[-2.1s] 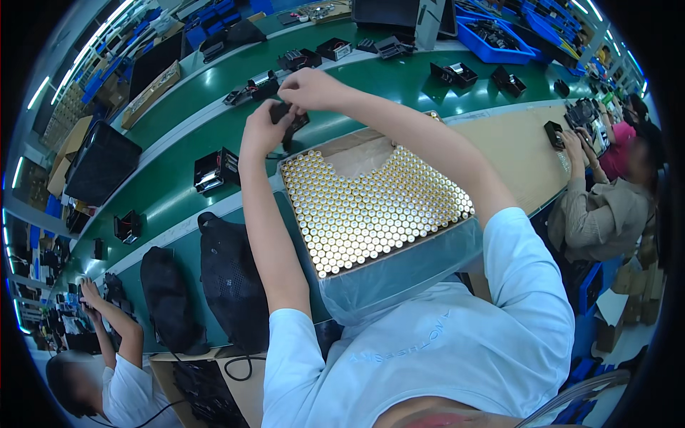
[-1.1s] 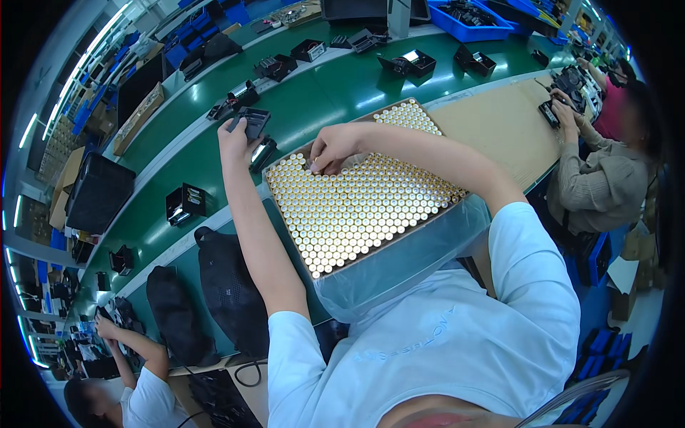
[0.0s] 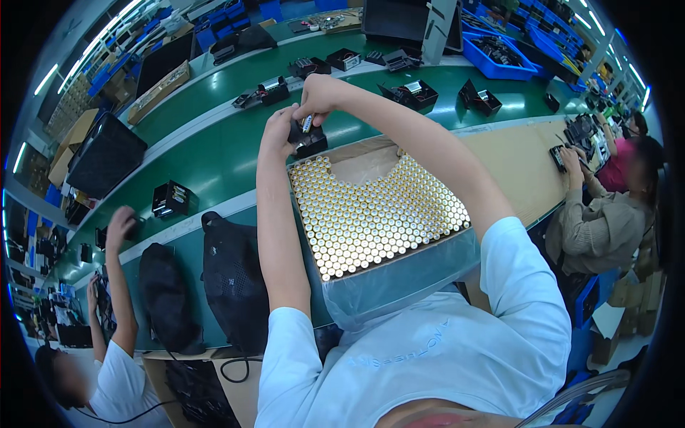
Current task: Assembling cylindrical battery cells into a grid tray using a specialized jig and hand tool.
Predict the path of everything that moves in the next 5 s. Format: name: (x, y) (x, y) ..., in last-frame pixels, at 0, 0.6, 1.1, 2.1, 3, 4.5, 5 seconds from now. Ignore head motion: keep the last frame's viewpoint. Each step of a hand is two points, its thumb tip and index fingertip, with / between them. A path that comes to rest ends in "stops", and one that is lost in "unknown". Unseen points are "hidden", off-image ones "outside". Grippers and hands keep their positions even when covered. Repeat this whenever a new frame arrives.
black plastic housing with battery lid: (306, 137) (277, 138) (272, 132) (138, 216) stops
black plastic housing with battery lid: (412, 95) (412, 95) (412, 95) (306, 127) (305, 131) (272, 138) (267, 137)
bunch of gold AA batteries: (307, 123) (296, 121) (289, 116) (249, 150) (249, 150) hidden hidden
bunch of gold AA batteries: hidden hidden hidden hidden (348, 173) (251, 136) (257, 125)
left hand: (293, 106)/(292, 107) (285, 111)/(269, 109) (293, 120)/(268, 107) (303, 120)/(294, 114) (297, 120)/(288, 116) (275, 116)/(260, 114) (286, 121)/(264, 112)
right hand: (301, 117)/(311, 120) (293, 115)/(293, 108) (283, 105)/(285, 103) (332, 127)/(335, 125) (332, 169)/(334, 175) (289, 125)/(291, 119) (272, 103)/(279, 101)

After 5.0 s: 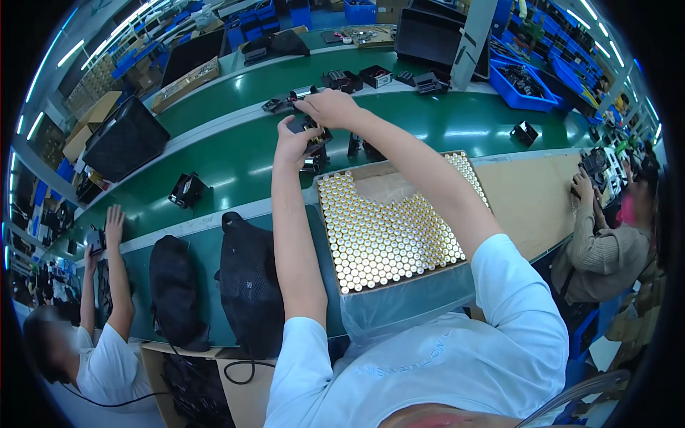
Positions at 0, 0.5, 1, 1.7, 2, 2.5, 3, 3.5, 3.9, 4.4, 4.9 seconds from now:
black plastic housing with battery lid: (311, 144) (310, 134) (310, 161) (275, 170) stops
black plastic housing with battery lid: (366, 148) (366, 148) (350, 149) (345, 158) (345, 158) (345, 158) (335, 161) (327, 160) (336, 148) (356, 139) (354, 142)
bunch of gold AA batteries: (314, 131) (314, 125) (297, 139) (276, 159) stops
bunch of gold AA batteries: hidden hidden hidden hidden hidden hidden hidden (396, 193) (391, 194) (390, 194) (359, 132)
left hand: (317, 131)/(295, 119) (303, 130)/(282, 118) (282, 138)/(265, 126) (286, 139)/(277, 129) (265, 147)/(253, 147) (281, 139)/(272, 136) (270, 155)/(267, 148) (262, 157)/(263, 147) (280, 127)/(273, 123) (311, 131)/(307, 121) (323, 126)/(318, 118)
right hand: (305, 111)/(312, 110) (309, 116)/(310, 114) (355, 138)/(353, 138) (377, 173)/(373, 175) (377, 179)/(373, 181) (370, 182)/(369, 186) (364, 196)/(368, 202) (364, 195)/(365, 202) (358, 192)/(360, 199) (360, 189)/(362, 196) (343, 115)/(357, 124)

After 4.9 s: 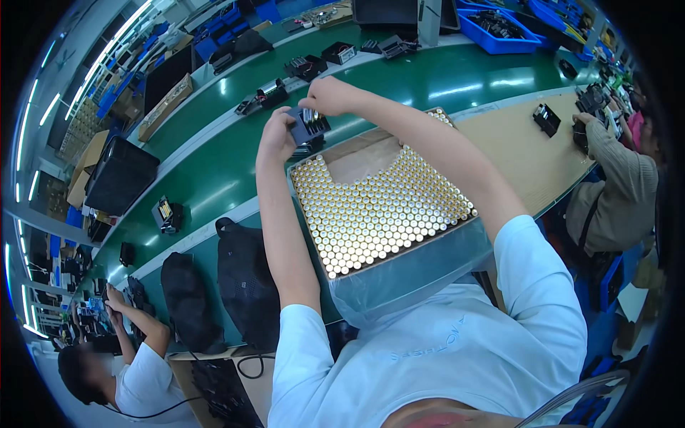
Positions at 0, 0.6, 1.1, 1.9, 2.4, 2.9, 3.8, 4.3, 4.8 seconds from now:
black plastic housing with battery lid: (307, 129) (290, 133) (317, 124) (299, 128) (283, 142) (205, 196) stops
bunch of gold AA batteries: (312, 118) (283, 126) (316, 112) (301, 114) (298, 118) (291, 129) stops
left hand: (290, 117)/(286, 110) (283, 112)/(271, 112) (314, 118)/(296, 101) (292, 117)/(273, 106) (270, 129)/(251, 124) (385, 147)/(383, 113) (246, 265)/(233, 269) (334, 193)/(335, 177) (330, 354)/(221, 365)
right hand: (303, 103)/(321, 107) (292, 126)/(302, 118) (302, 102)/(314, 95) (299, 107)/(301, 99) (315, 142)/(312, 144) (329, 155)/(326, 157) (324, 158)/(320, 162) (330, 158)/(327, 161) (336, 161)/(333, 163)

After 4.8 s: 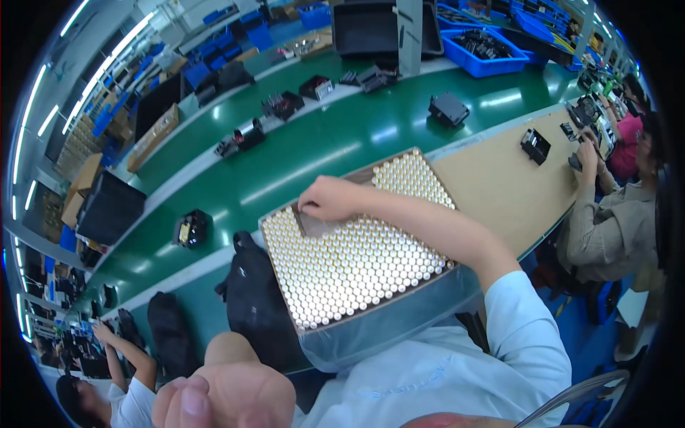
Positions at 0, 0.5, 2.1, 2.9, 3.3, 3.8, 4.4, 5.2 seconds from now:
black plastic housing with battery lid: (448, 109) (448, 109) (448, 109) (448, 109) (352, 149) (343, 142) (329, 154) (278, 185)
bunch of gold AA batteries: hidden hidden hidden (308, 234) (306, 234) (304, 231) (311, 230) (287, 144)
left hand: outside outside (245, 170)/(250, 169) (292, 169)/(294, 158) (347, 151)/(332, 134) (339, 140)/(321, 129) (325, 156)/(307, 131) (280, 173)/(272, 159)
right hand: (309, 212)/(307, 213) (308, 224)/(310, 223) (309, 229)/(315, 234) (310, 230)/(309, 232) (309, 231)/(307, 233) (307, 227)/(302, 227) (314, 227)/(308, 230) (289, 134)/(288, 137)

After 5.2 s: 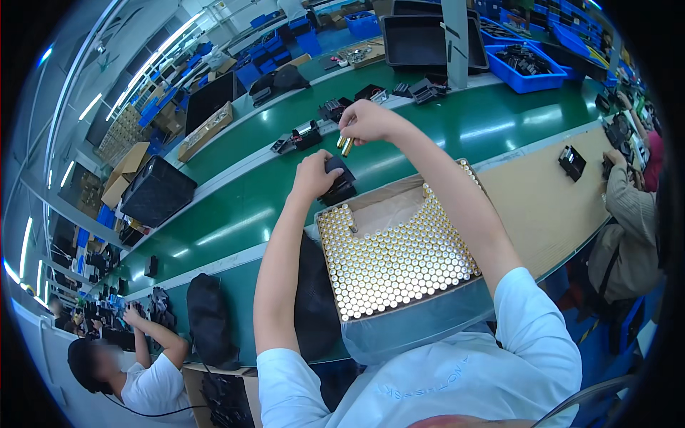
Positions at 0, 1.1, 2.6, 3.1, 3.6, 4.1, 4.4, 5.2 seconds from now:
black plastic housing with battery lid: (337, 180) (332, 171) (338, 174) (338, 172) (324, 189) (324, 189) (301, 195) (243, 238)
black plastic housing with battery lid: hidden (542, 127) (542, 127) (542, 127) (542, 127) (542, 127) (499, 131) (359, 163)
bunch of gold AA batteries: (346, 143) (325, 166) (340, 165) (341, 162) hidden hidden hidden (238, 234)
left hand: (335, 170)/(328, 157) (314, 152)/(310, 152) (339, 166)/(321, 150) (334, 164)/(317, 149) (293, 171)/(277, 164) (302, 167)/(287, 154) (309, 172)/(299, 157) (333, 161)/(331, 153)
right hand: (349, 134)/(347, 137) (328, 149)/(326, 145) (336, 153)/(337, 153) (339, 156)/(336, 153) (324, 176)/(320, 181) (397, 121)/(399, 115) (485, 140)/(477, 113) (370, 136)/(357, 108)

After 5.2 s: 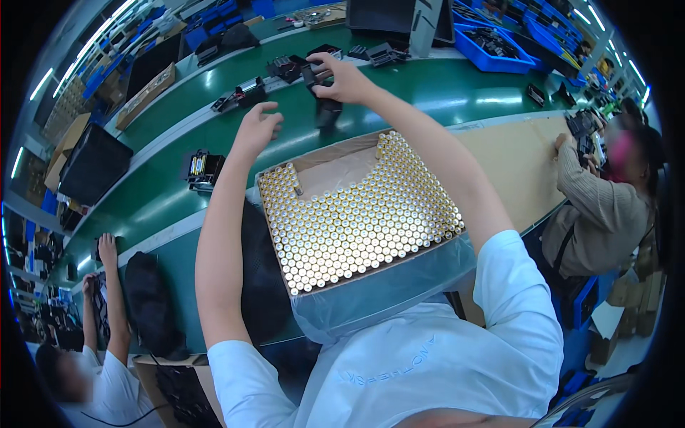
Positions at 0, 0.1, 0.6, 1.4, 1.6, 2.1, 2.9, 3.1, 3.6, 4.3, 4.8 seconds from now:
black plastic housing with battery lid: (323, 96) (294, 106) (250, 154) (255, 148) (262, 147) (269, 145) (285, 140) (285, 139) (284, 138) (292, 137) (300, 130)
left hand: (279, 119)/(277, 111) (276, 110)/(278, 109) (261, 115)/(262, 113) (253, 116)/(252, 111) (253, 119)/(252, 113) (253, 119)/(252, 115) (257, 121)/(251, 114) stops
right hand: (320, 94)/(309, 64) (298, 99)/(293, 66) (299, 130)/(298, 119) (299, 177)/(305, 188) (299, 173)/(306, 184) (295, 166)/(308, 180) (297, 170)/(309, 180) (300, 173)/(311, 185) stops

